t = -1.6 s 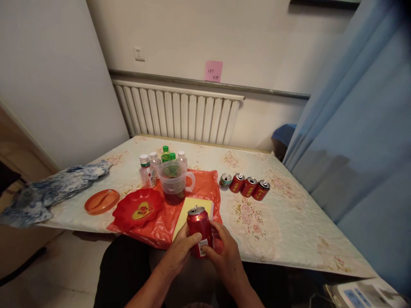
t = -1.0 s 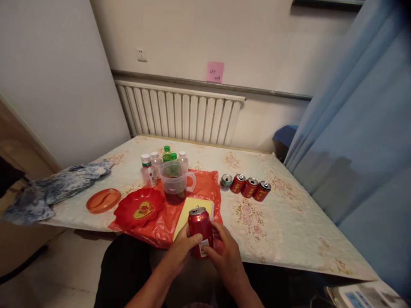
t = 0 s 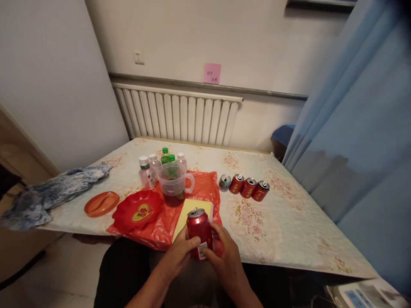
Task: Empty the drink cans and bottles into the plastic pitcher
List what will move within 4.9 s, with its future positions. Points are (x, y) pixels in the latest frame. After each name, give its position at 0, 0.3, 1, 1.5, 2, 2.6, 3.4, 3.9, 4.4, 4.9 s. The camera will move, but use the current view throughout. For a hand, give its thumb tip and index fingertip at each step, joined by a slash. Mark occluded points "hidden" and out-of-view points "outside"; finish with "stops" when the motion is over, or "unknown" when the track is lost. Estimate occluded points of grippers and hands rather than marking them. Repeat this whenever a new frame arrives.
left hand: (201, 238)/(204, 221) (200, 239)/(204, 219) (195, 237)/(201, 217) (198, 229)/(200, 220) (208, 241)/(205, 220) (204, 239)/(200, 219) (208, 250)/(205, 220) (208, 250)/(204, 218) (204, 240)/(204, 218) (206, 247)/(203, 220)
right hand: (208, 251)/(208, 224) (208, 250)/(209, 225) (208, 249)/(209, 223) (210, 245)/(215, 221) (209, 247)/(210, 227) (210, 250)/(206, 235) (210, 240)/(212, 221) (209, 243)/(213, 221) (207, 249)/(212, 227) (206, 248)/(211, 225)

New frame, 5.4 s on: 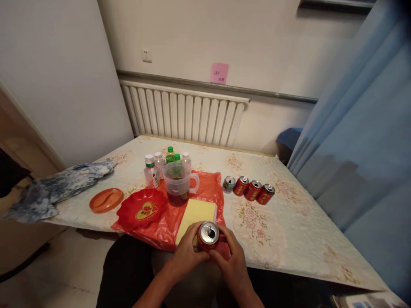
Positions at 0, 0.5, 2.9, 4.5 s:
red drink can: (207, 237) (208, 238) (153, 183) (155, 184)
left hand: (212, 254)/(208, 224) (212, 256)/(208, 225) (156, 187)/(149, 178) (156, 193)/(155, 178)
right hand: (214, 251)/(215, 226) (215, 250)/(216, 227) (204, 202)/(207, 202) (183, 164)/(192, 175)

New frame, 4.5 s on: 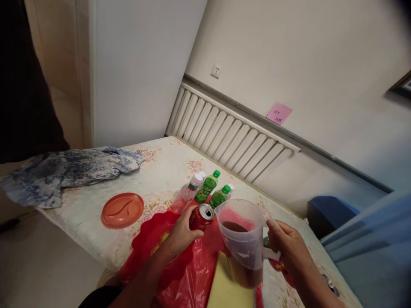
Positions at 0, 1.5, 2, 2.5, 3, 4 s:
red drink can: (201, 217) (205, 224) stops
clear plastic pitcher: (243, 242) (249, 243) stops
left hand: (200, 232)/(202, 207) (203, 238)/(204, 212) (203, 239)/(206, 213) stops
right hand: (267, 219)/(275, 240) (260, 215)/(276, 229) stops

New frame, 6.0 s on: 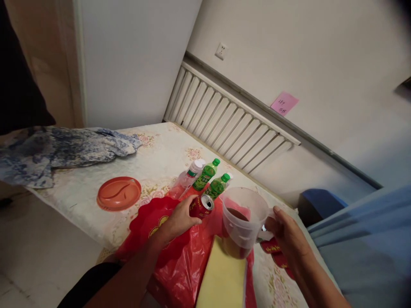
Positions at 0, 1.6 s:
red drink can: (200, 206) (188, 228)
clear plastic pitcher: (243, 222) (226, 217)
left hand: (199, 220)/(201, 197) (191, 244)/(182, 214)
right hand: (274, 206)/(279, 227) (255, 219)/(246, 230)

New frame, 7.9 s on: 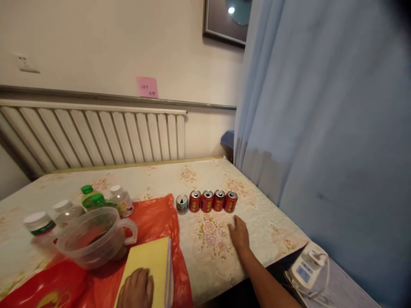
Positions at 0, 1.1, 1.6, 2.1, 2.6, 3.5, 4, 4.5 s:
clear plastic pitcher: (95, 240) (95, 240) (95, 240) (95, 240) (95, 240) (95, 240) (95, 240) (93, 249)
clear bottle with white and yellow label: (121, 203) (121, 203) (123, 206) (142, 202) (153, 267) (96, 292) outside (54, 277)
white bottle cap: (116, 189) (116, 189) (128, 190) (141, 192) (148, 241) (143, 265) (143, 272) (141, 276)
left hand: (150, 278)/(149, 272) (140, 282)/(141, 277) unknown
right hand: (231, 224)/(234, 216) (156, 208)/(154, 205) (115, 203)/(102, 199) (138, 197)/(132, 194) (141, 245)/(137, 244) (141, 274)/(140, 265) (144, 276)/(143, 262) (121, 227)/(121, 243)

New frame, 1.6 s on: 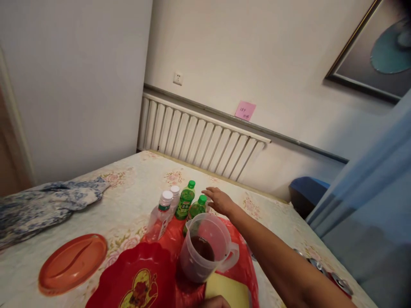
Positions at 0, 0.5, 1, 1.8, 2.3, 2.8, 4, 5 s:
clear plastic pitcher: (204, 248) (204, 248) (204, 248) (204, 248) (204, 248) (205, 251) hidden (220, 249)
clear bottle with white and yellow label: (207, 208) (231, 216) outside (201, 307) (166, 295) (161, 251) (172, 251) (174, 254)
white bottle cap: (225, 200) (242, 209) (298, 303) (236, 305) outside outside stops
right hand: (211, 204)/(202, 195) (243, 214)/(235, 207) (291, 303)/(276, 292) outside/(230, 300) outside/(230, 298) (239, 246)/(230, 263) unknown

